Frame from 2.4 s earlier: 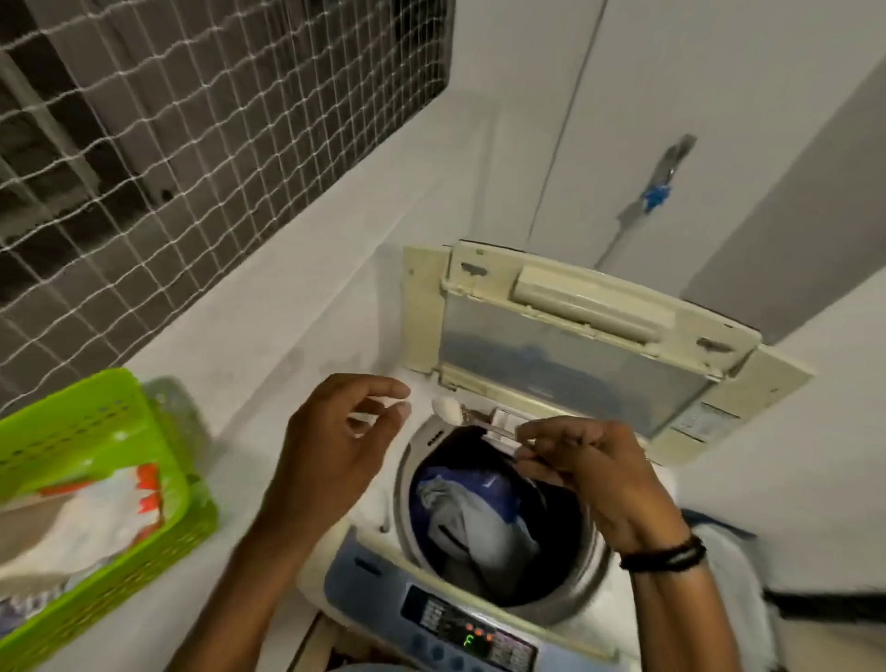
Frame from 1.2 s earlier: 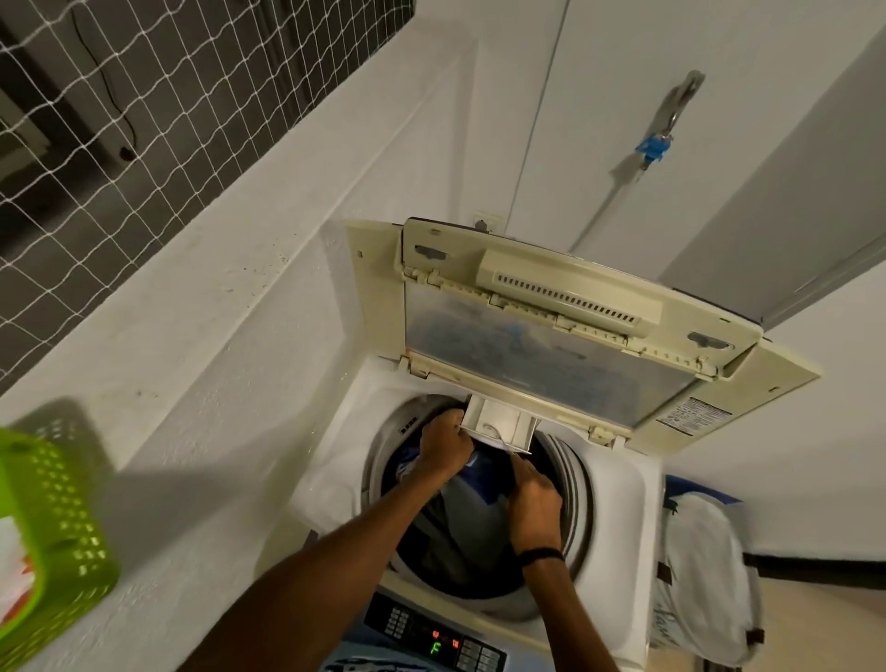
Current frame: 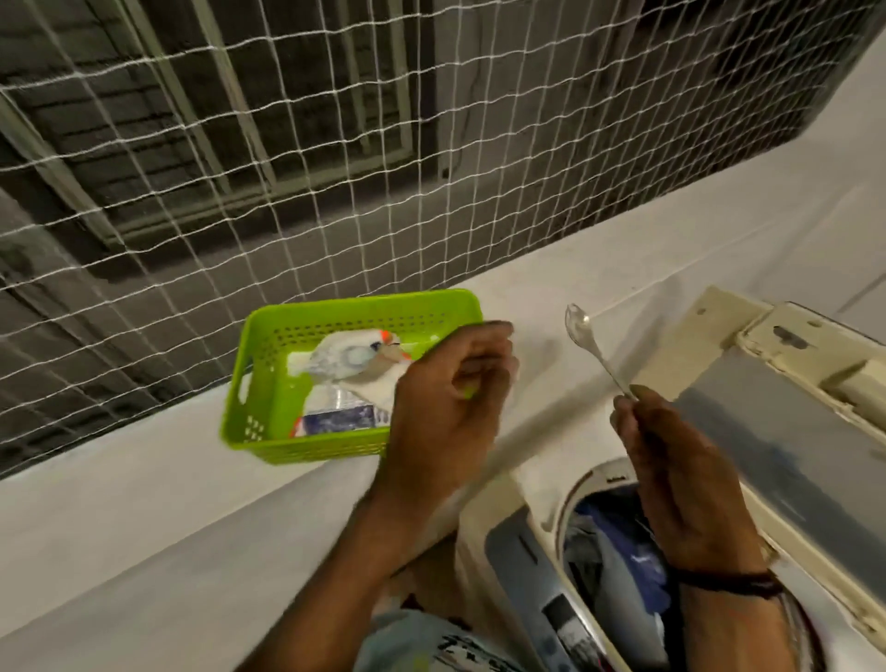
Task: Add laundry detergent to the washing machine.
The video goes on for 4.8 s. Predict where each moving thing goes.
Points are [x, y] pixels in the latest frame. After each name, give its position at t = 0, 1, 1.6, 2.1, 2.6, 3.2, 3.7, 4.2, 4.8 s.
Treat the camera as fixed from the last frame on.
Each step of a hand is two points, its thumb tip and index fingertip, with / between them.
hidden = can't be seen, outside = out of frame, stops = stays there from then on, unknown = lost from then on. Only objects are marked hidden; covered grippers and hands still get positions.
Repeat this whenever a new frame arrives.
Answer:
metal spoon: [599, 355] [380, 392] [395, 392] [476, 387] [723, 465] [783, 575] [778, 557] [771, 536] [528, 369]
white and orange detergent packet: [349, 382] [370, 374] [372, 375] [388, 377] stops
left hand: [506, 362]/[509, 332] [328, 419]/[308, 349] [337, 418]/[316, 350] [359, 316]/[365, 260] [634, 372]/[672, 349] [696, 520]/[699, 507] [692, 532]/[698, 534] [716, 496]/[720, 471] [448, 301]/[457, 281]
right hand: [660, 401]/[640, 383] [412, 380]/[414, 383] [444, 382]/[440, 385] [551, 406]/[534, 395] [773, 521]/[747, 510] [785, 608]/[783, 597] [768, 616]/[778, 582] [779, 575]/[783, 566] [585, 382]/[577, 376]

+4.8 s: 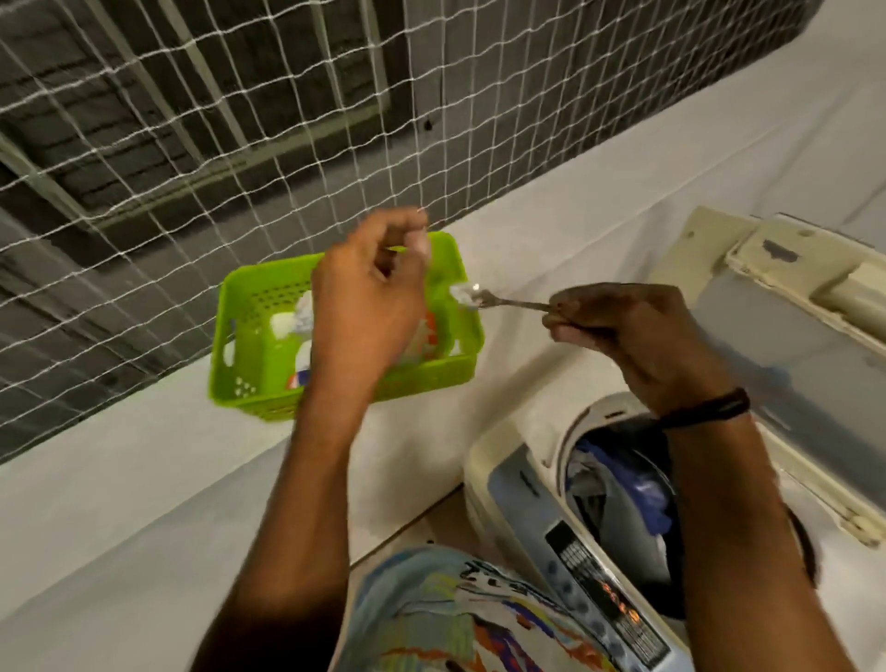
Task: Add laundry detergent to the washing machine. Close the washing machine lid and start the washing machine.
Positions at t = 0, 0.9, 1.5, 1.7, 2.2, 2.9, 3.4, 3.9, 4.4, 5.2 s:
metal spoon: [504, 301] [380, 337] [382, 307] [392, 305] [392, 305] hidden hidden hidden hidden hidden
green plastic basket: [346, 328] [378, 325] [362, 301] [354, 309] [354, 309] [354, 309] hidden hidden hidden hidden
white and orange detergent packet: [307, 339] [307, 339] [330, 306] [342, 308] [342, 308] hidden hidden hidden hidden hidden
white detergent drawer: [722, 456] [722, 456] [722, 456] [722, 456] [722, 456] [721, 453] [694, 458] [697, 455] [711, 460] [705, 455]
folding washing machine lid: [792, 339] [792, 339] [792, 339] [792, 339] [792, 339] outside outside outside outside [820, 387]
left hand: [418, 239]/[425, 217] [322, 382]/[309, 377] [332, 361]/[330, 347] [375, 338]/[374, 322] [758, 353]/[773, 327] [871, 349]/outside [880, 336]/outside [882, 334]/outside [844, 361]/[870, 298] [701, 432]/[683, 433]
right hand: [566, 311]/[558, 306] [468, 277]/[486, 276] [438, 234]/[452, 254] [502, 252]/[517, 283] outside [788, 462]/[777, 471] [710, 473]/[701, 472] [728, 457]/[710, 459] [745, 455]/[727, 461] [756, 467]/[754, 481]

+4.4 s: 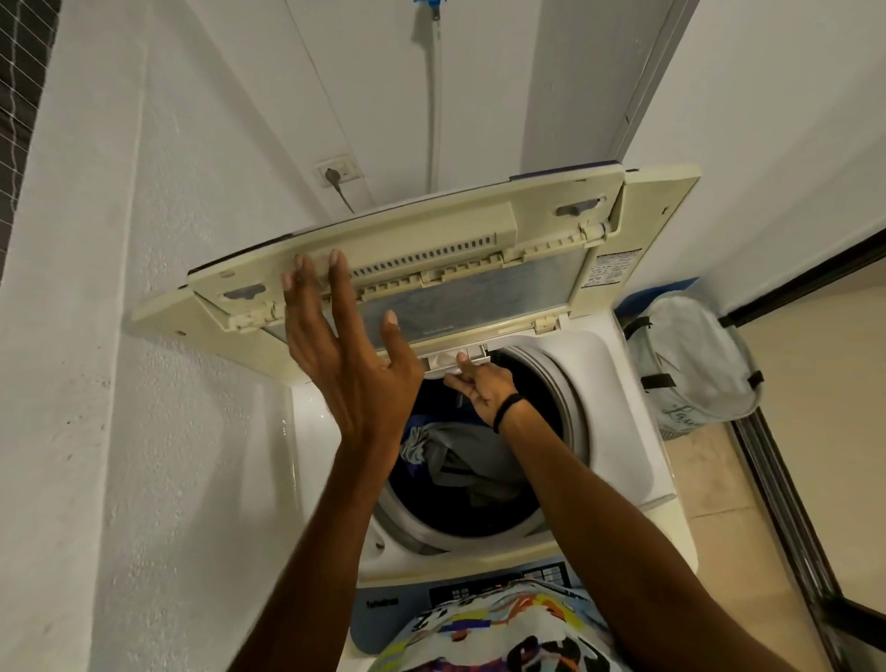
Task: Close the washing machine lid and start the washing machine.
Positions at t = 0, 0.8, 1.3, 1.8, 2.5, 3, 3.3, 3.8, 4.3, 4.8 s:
left hand: [389, 312]/[334, 265] [423, 380]/[419, 386] [427, 368]/[432, 369] [429, 364]/[431, 368] [428, 363]/[431, 365] [427, 363]/[431, 362] [427, 362]/[430, 361] [426, 359]/[432, 368] [428, 361]/[443, 373] [431, 362]/[439, 374]
right hand: [458, 358]/[459, 364] [471, 356]/[483, 356] [470, 354]/[481, 358] [472, 358]/[474, 361] [477, 354]/[480, 354] [470, 352]/[477, 352] [473, 353]/[483, 353] [467, 356]/[466, 356] [465, 351]/[468, 356] [467, 359]/[470, 357]

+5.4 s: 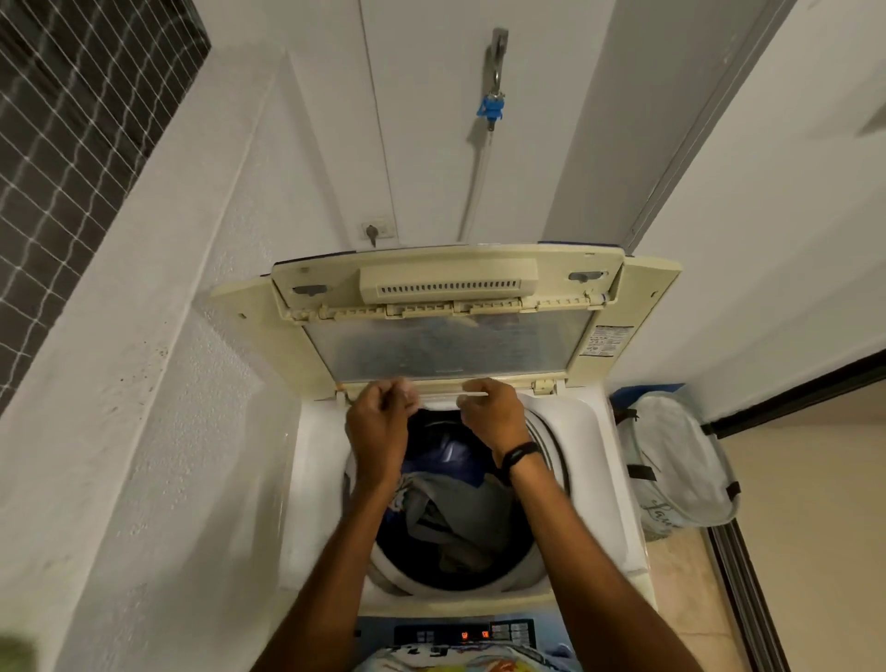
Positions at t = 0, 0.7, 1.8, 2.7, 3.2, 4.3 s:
folding washing machine lid: [448, 321] [447, 333] [455, 478] stops
left hand: [402, 380]/[407, 387] [407, 266]/[387, 275] [430, 639]/[417, 581] outside/[409, 652] outside/[396, 650] outside/[395, 647]
right hand: [462, 397]/[461, 391] [458, 272]/[477, 276] [519, 627]/[498, 587] outside outside outside/[577, 666]

